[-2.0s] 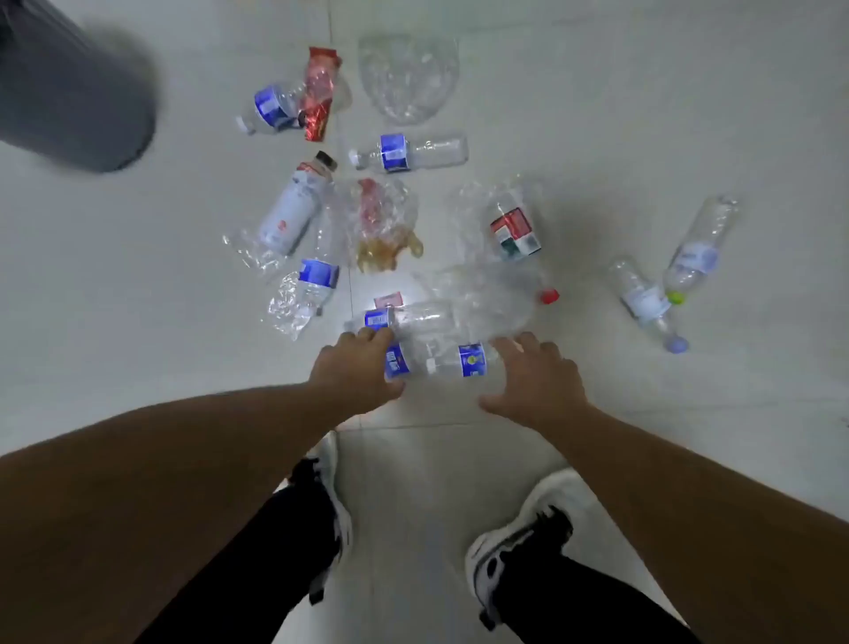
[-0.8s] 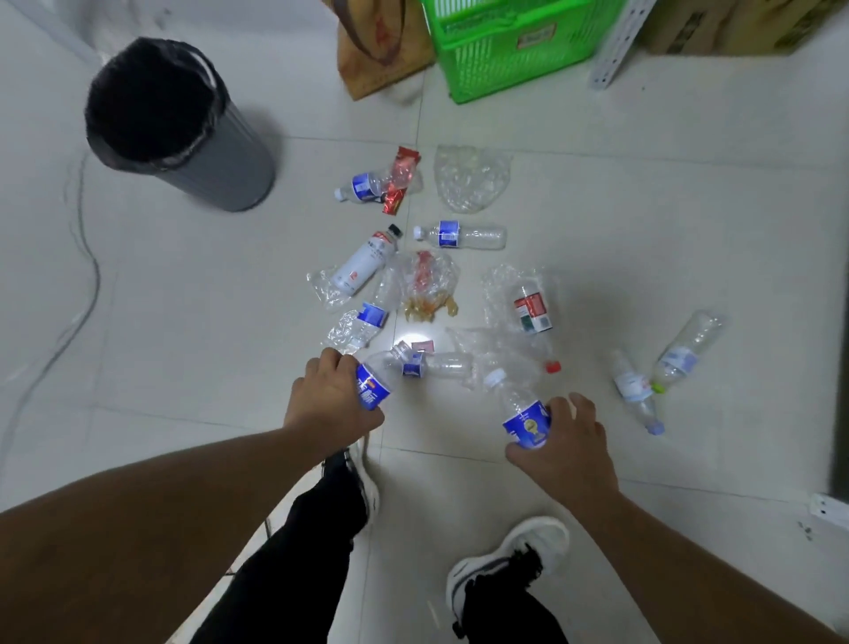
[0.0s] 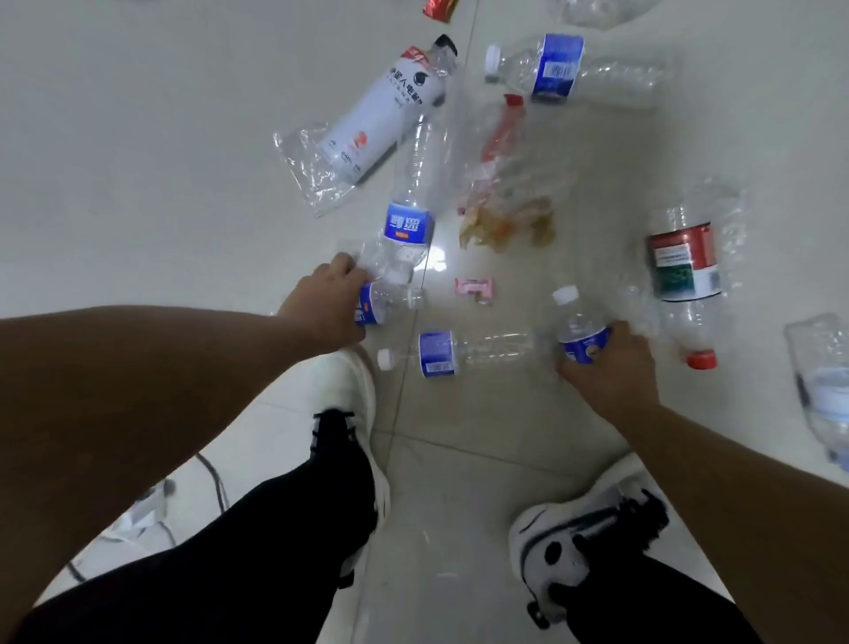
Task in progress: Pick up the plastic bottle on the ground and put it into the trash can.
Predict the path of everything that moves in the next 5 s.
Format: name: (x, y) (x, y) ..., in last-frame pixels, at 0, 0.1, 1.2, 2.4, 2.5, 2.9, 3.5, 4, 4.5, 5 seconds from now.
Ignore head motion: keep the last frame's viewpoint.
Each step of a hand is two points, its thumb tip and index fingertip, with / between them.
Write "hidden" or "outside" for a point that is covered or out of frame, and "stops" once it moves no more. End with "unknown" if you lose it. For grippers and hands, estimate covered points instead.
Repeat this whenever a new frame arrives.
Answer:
clear bottle with blue and yellow label: (590, 356) (609, 358) hidden hidden hidden hidden hidden hidden hidden hidden
thin translucent plastic bag: (584, 319) (564, 335) (17, 116) outside outside outside outside stops

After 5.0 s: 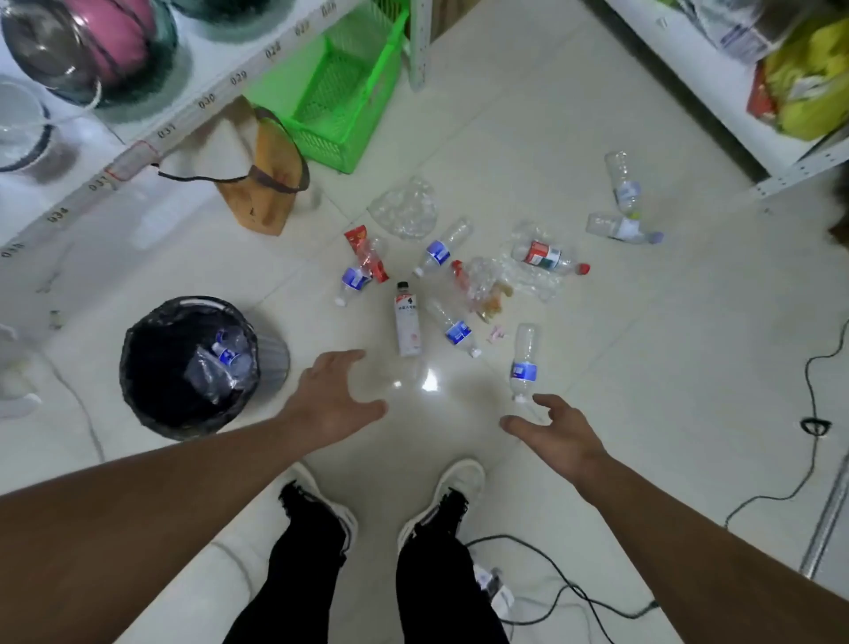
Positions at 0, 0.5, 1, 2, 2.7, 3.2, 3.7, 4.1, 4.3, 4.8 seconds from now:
white-label bottle with black cap: (407, 320) (407, 320) (407, 320) (389, 312) (391, 367) (404, 368) (389, 376) (335, 422) (300, 440) (221, 486)
clear bottle with blue label: (525, 361) (525, 361) (525, 361) (553, 371) (541, 359) (497, 355) (515, 360) (487, 367) (460, 359) (355, 373)
flat clear plastic wrapper: (403, 368) (403, 368) (403, 368) (403, 368) (394, 363) (388, 360) hidden hidden hidden (204, 469)
left hand: (389, 403)/(364, 352) (443, 370)/(415, 320) (425, 334)/(401, 298) (420, 319)/(383, 310) (419, 377)/(379, 363) (428, 371)/(396, 364) (422, 384)/(387, 380) (370, 418)/(321, 430) (327, 436)/(282, 452) (197, 483)/(172, 494)
right hand: (501, 413)/(529, 390) (543, 408)/(576, 384) (515, 352)/(546, 341) (536, 357)/(559, 345) (530, 367)/(536, 336) (493, 365)/(487, 340) (511, 372)/(519, 350) (475, 389)/(483, 361) (441, 383)/(454, 359) (280, 415)/(291, 382)

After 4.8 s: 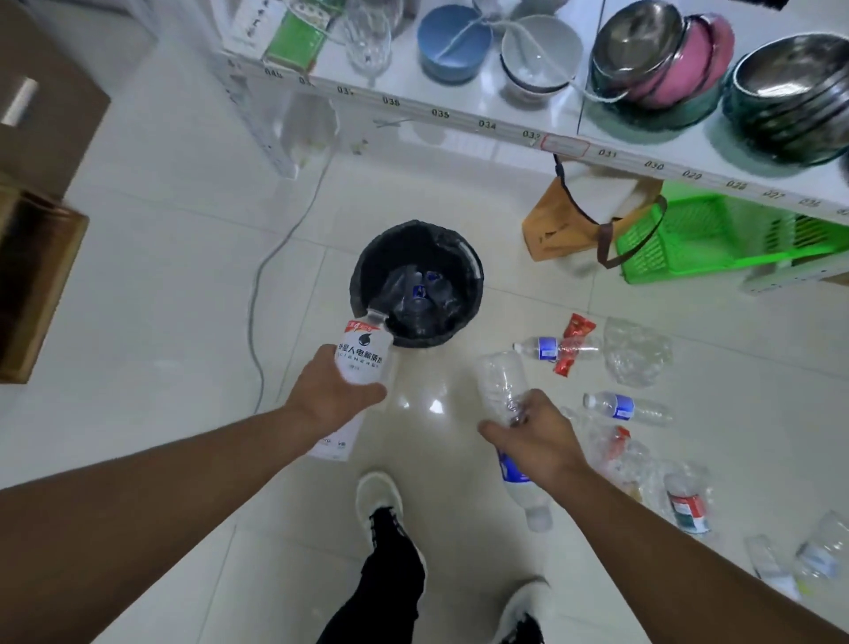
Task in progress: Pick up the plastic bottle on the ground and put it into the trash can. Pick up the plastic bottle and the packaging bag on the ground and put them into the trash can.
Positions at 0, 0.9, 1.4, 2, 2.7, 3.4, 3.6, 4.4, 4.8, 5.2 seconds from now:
white-label bottle with black cap: (353, 382) (399, 318) (407, 299) stops
clear bottle with blue label: (513, 436) (543, 381) (496, 387) (424, 294) stops
flat clear plastic wrapper: (385, 378) (446, 304) hidden hidden hidden hidden hidden hidden hidden hidden
left hand: (385, 391)/(356, 370) (443, 293)/(419, 299) (396, 267)/(389, 269) (328, 287)/(321, 279) (445, 311)/(424, 272) (531, 402)/(524, 351) (596, 482)/(596, 422) (683, 544)/(656, 468) (690, 494)/(679, 436) (668, 505)/(636, 447)
right hand: (481, 424)/(507, 410) (530, 347)/(551, 340) (468, 325)/(502, 327) (409, 266)/(446, 273) (535, 351)/(570, 336) (595, 514)/(629, 513) (679, 607)/(709, 599) outside (813, 588)/(846, 591) (775, 579)/(791, 561)

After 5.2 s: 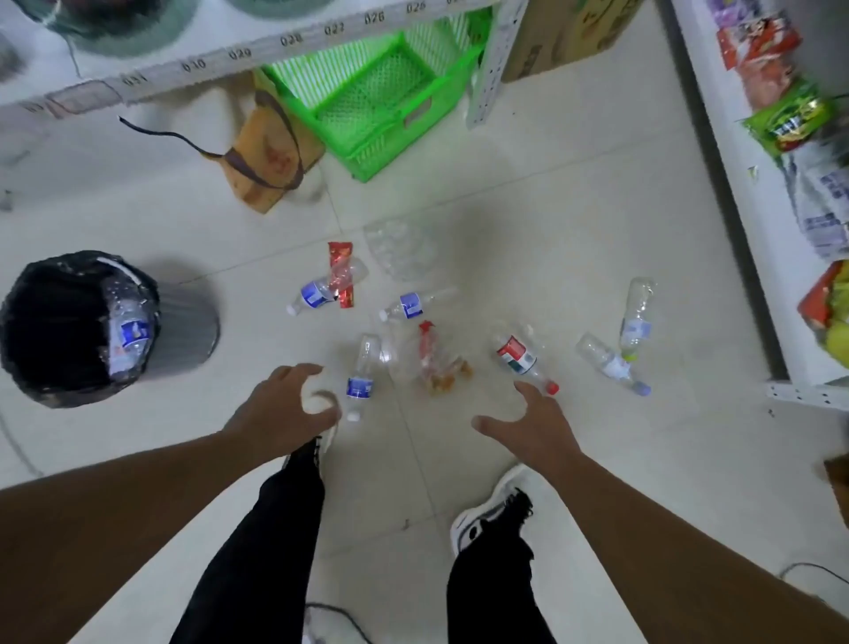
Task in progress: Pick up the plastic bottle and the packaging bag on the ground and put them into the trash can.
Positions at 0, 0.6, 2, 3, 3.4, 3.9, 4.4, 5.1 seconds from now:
clear bottle with blue label: (362, 376) (373, 365) (425, 382) (427, 373) (361, 432) (180, 533) (69, 512) (71, 360)
red-label bottle with red cap: (521, 359) (519, 356) (562, 408) (564, 386) (545, 374) (342, 411) (170, 398) (199, 322)
clear bubble wrap bag: (513, 352) (510, 345) (521, 385) (543, 395) (529, 410) (333, 438) (186, 423) (193, 354)
clear bag with orange scraps: (447, 374) (447, 374) (464, 370) (448, 386) (399, 441) (231, 508) (125, 483) (119, 339)
left hand: (344, 412)/(323, 367) (387, 377)/(364, 357) (453, 401)/(424, 375) (470, 392)/(432, 371) (405, 455)/(359, 437) (161, 563)/(137, 558) (6, 550)/outside outside
right hand: (471, 414)/(514, 378) (499, 372)/(524, 351) (547, 423)/(567, 398) (560, 408)/(583, 376) (537, 406)/(564, 365) (266, 458)/(321, 408) (92, 455)/(120, 403) (118, 348)/(154, 304)

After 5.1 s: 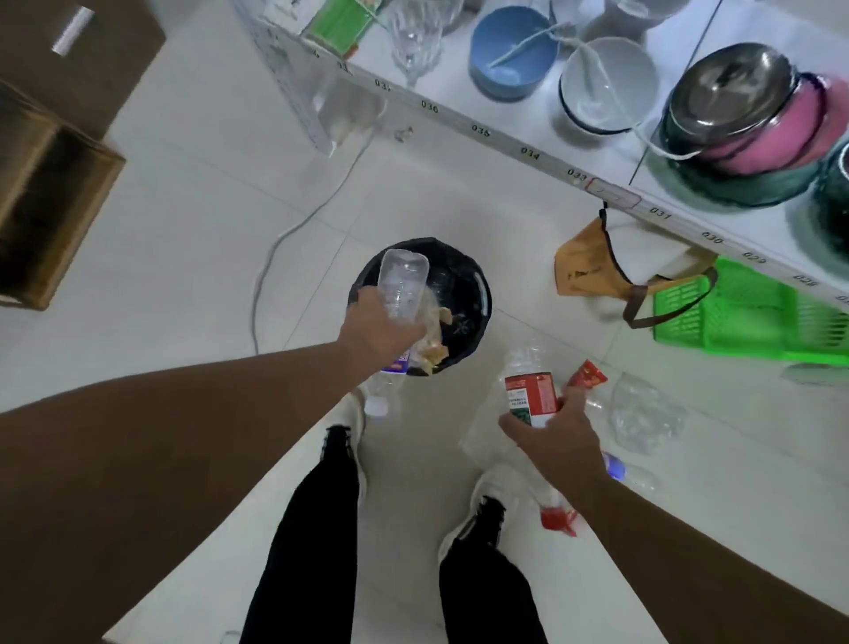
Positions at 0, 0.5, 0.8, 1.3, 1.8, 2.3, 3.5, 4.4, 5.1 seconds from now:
clear bottle with blue label: (394, 329) (436, 277) (436, 277) (436, 277) (436, 277) hidden hidden hidden hidden
red-label bottle with red cap: (536, 418) (479, 382) (408, 314) (405, 327) stops
clear bubble wrap bag: (497, 425) (453, 389) (456, 303) (449, 308) stops
clear bag with red strip: (562, 520) (562, 520) (562, 520) (562, 520) (562, 520) (562, 520) (594, 541) (672, 490) (644, 435)
clear bottle with blue label: (557, 393) (557, 393) (557, 393) (557, 393) (557, 393) (557, 393) (567, 406) (578, 417) (573, 393)
red snack wrapper: (584, 380) (584, 380) (584, 380) (584, 380) (584, 380) (584, 380) (584, 380) (584, 380) (569, 390)
left hand: (427, 326)/(390, 306) (364, 301)/(358, 279) (321, 310)/(315, 294) (365, 326)/(362, 303) (515, 446)/(521, 400) (607, 555)/(593, 481) (562, 433)/(568, 395) (618, 451)/(581, 420) (593, 421)/(571, 381)
right hand: (500, 416)/(547, 403) (441, 359)/(487, 364) (407, 307)/(441, 313) (479, 383)/(511, 381) (620, 583)/(646, 582) outside (600, 551)/(609, 549) (688, 498)/(697, 495) (657, 444)/(661, 444)

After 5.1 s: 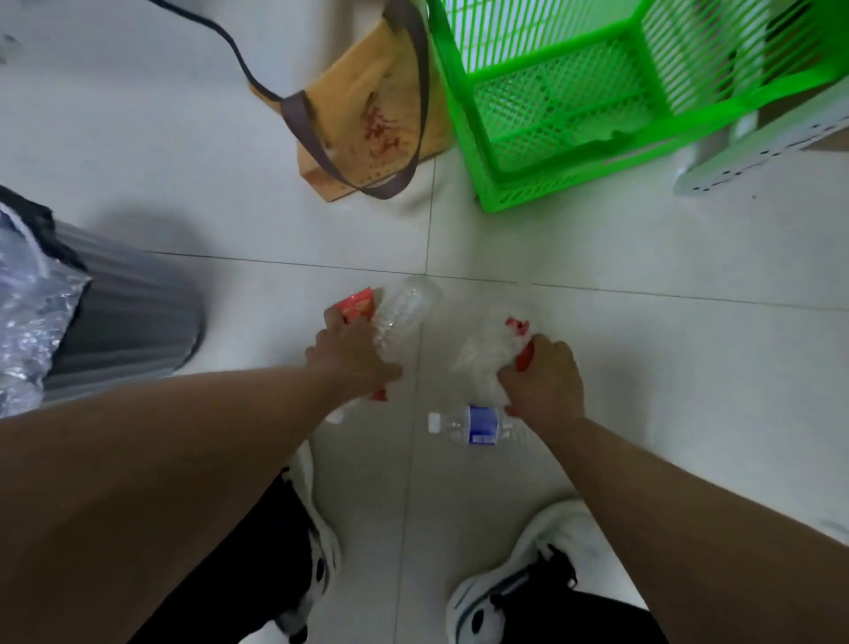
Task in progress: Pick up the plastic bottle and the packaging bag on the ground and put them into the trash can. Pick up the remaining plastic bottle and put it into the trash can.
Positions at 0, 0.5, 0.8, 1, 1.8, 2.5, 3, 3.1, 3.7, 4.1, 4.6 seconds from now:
clear bag with red strip: (504, 359) (529, 505) (408, 524) (291, 576) outside outside outside outside outside hidden hidden
clear bottle with blue label: (385, 339) (113, 415) outside outside outside outside outside outside outside hidden hidden
red snack wrapper: (365, 339) (41, 423) outside outside outside outside outside outside outside hidden hidden
round clear plastic cover: (497, 325) (581, 404) (430, 408) (312, 441) outside outside (17, 256) (17, 256) (17, 256) hidden hidden
left hand: (403, 372)/(363, 324) (7, 563)/(43, 437) outside outside outside outside outside outside outside outside outside/(600, 548)
right hand: (511, 369)/(521, 364) (530, 599)/(562, 594) (363, 626)/(390, 600) outside/(232, 638) outside outside outside/(24, 482) outside/(108, 555) outside outside outside

